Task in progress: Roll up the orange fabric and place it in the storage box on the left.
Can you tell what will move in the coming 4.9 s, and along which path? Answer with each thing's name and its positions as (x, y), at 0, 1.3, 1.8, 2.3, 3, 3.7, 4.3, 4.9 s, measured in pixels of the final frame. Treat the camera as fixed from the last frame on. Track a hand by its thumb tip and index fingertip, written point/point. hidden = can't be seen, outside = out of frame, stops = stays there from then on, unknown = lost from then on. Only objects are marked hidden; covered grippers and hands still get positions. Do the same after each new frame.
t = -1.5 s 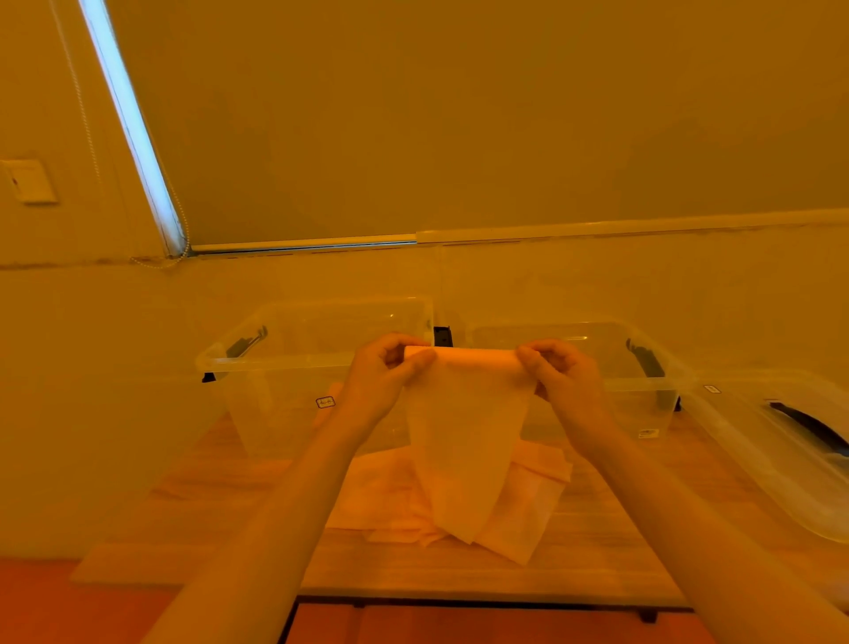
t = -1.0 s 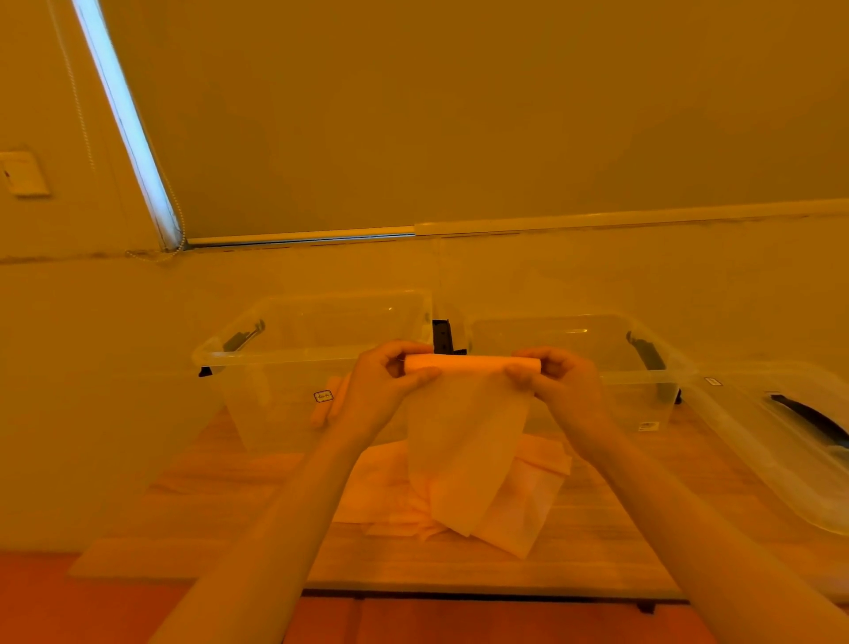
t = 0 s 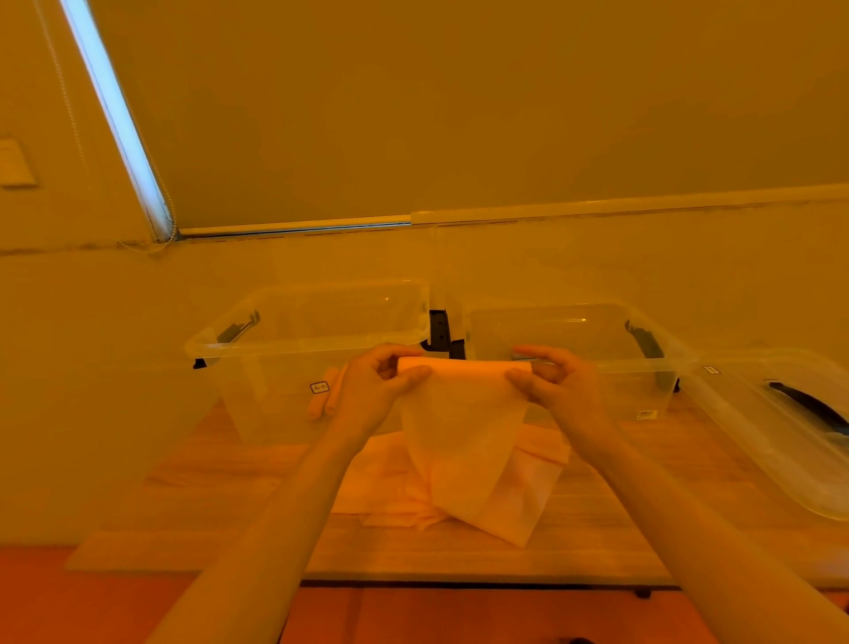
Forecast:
orange fabric strip: (464, 418) (464, 425) (469, 414) (478, 408) (477, 394) (476, 407) stops
left hand: (424, 364)/(421, 347) (424, 385)/(420, 361) (426, 384)/(423, 361) (434, 375)/(429, 357) (432, 368)/(428, 354) (436, 385)/(429, 362) (438, 387)/(431, 366) (438, 386)/(435, 370)
right hand: (511, 374)/(512, 347) (502, 388)/(505, 375) (504, 377)/(508, 367) (510, 375)/(513, 361) (510, 374)/(518, 347) (503, 387)/(513, 373) (508, 389)/(518, 372) (507, 395)/(516, 370)

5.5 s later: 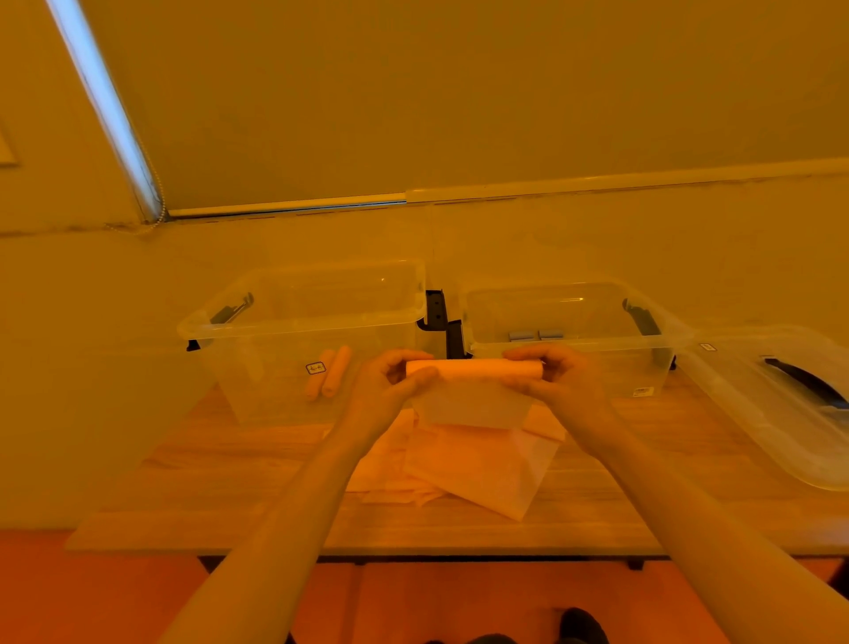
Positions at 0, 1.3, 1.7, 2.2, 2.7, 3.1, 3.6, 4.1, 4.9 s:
orange fabric strip: (475, 385) (476, 408) (477, 406) (478, 406) (475, 406) (473, 404) stops
left hand: (433, 365)/(432, 349) (441, 374)/(438, 358) (442, 372)/(439, 354) (446, 381)/(442, 356) (443, 377)/(444, 357) (442, 376)/(441, 355) (446, 376)/(447, 358) (448, 376)/(447, 361) (449, 382)/(450, 365)

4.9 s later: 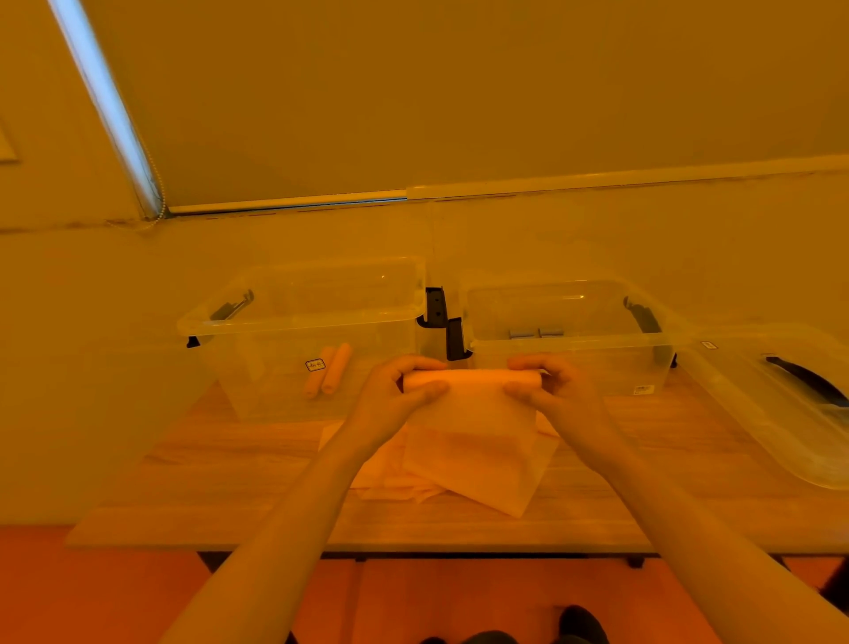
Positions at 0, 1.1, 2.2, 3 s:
orange fabric strip: (471, 394) (470, 383) (468, 359) (390, 303)
left hand: (448, 379)/(449, 362) (448, 380)/(445, 361) (445, 393)/(445, 361) (378, 340)/(384, 309)
right hand: (506, 382)/(508, 360) (503, 390)/(507, 366) (481, 355)/(517, 330) (396, 303)/(424, 270)

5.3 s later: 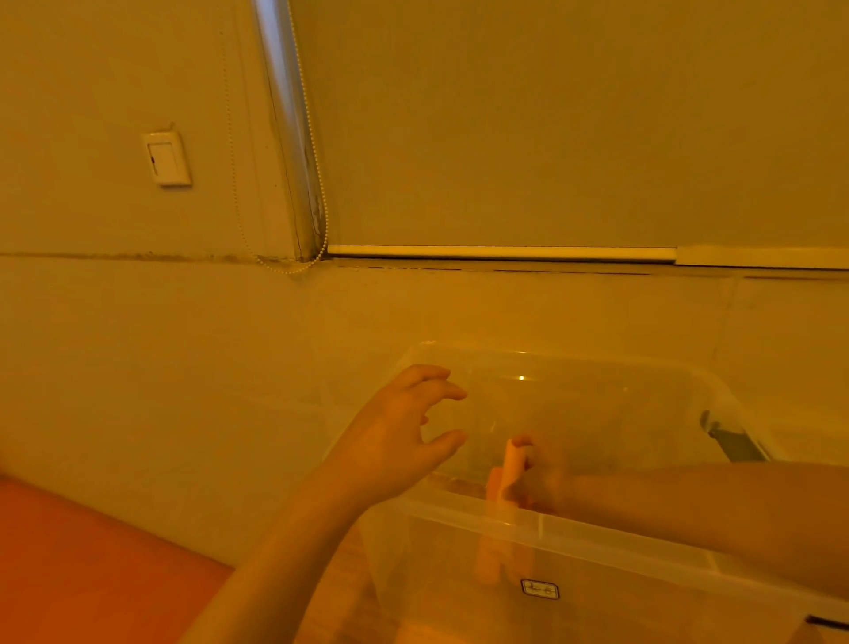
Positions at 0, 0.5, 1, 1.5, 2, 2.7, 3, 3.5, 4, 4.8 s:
orange fabric strip: hidden hidden (499, 514) (507, 534) stops

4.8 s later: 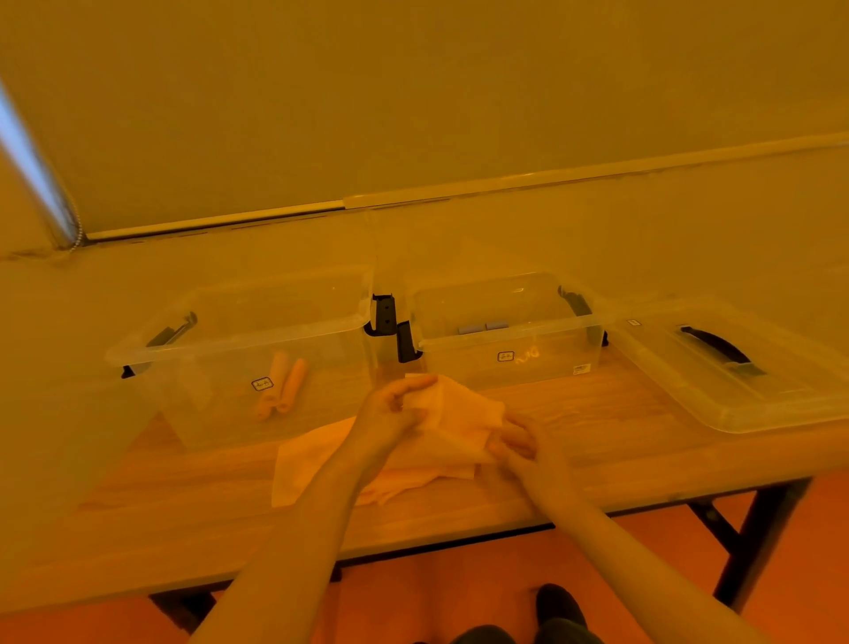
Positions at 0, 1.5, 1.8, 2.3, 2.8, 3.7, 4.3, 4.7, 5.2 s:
orange fabric strip: (451, 425) (379, 357) (344, 333) (340, 380) (348, 356) (345, 394) (347, 401) (353, 404) (339, 394)
left hand: (428, 411)/(440, 374) (287, 263)/(285, 224) (219, 186)/(220, 152) (256, 258)/(258, 240) (271, 279)/(265, 239) (261, 312)/(256, 293) (300, 415)/(299, 389) (337, 447)/(342, 424) (312, 415)/(313, 396)
right hand: (484, 444)/(501, 407) (399, 237)/(388, 211) (346, 161)/(338, 128) (339, 234)/(333, 229) (326, 239)/(323, 237) (368, 282)/(367, 274) (384, 382)/(379, 373) (390, 425)/(378, 411) (385, 398)/(378, 386)

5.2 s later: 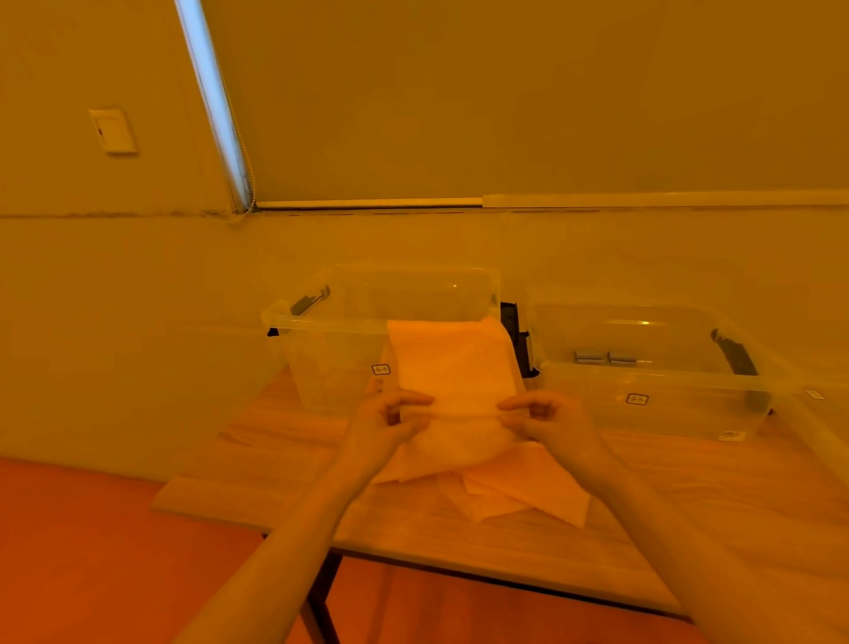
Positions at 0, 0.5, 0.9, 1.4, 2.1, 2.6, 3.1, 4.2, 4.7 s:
orange fabric strip: (455, 401) (465, 376) (455, 302) (459, 367) (457, 401) (457, 401) (455, 403) (448, 407) (497, 368)
left hand: (429, 417)/(434, 399) (424, 286)/(429, 265) (403, 185)/(404, 152) (412, 269)/(409, 246) (396, 320)/(401, 305) (407, 386)/(413, 366) (430, 425)/(438, 411) (422, 407)/(430, 389) (424, 273)/(435, 245)
right hand: (503, 418)/(498, 403) (514, 289)/(516, 277) (518, 173)/(520, 145) (486, 273)/(485, 248) (528, 327)/(526, 326) (508, 386)/(502, 379) (498, 420)/(498, 400) (503, 414)/(501, 401) (526, 274)/(529, 232)

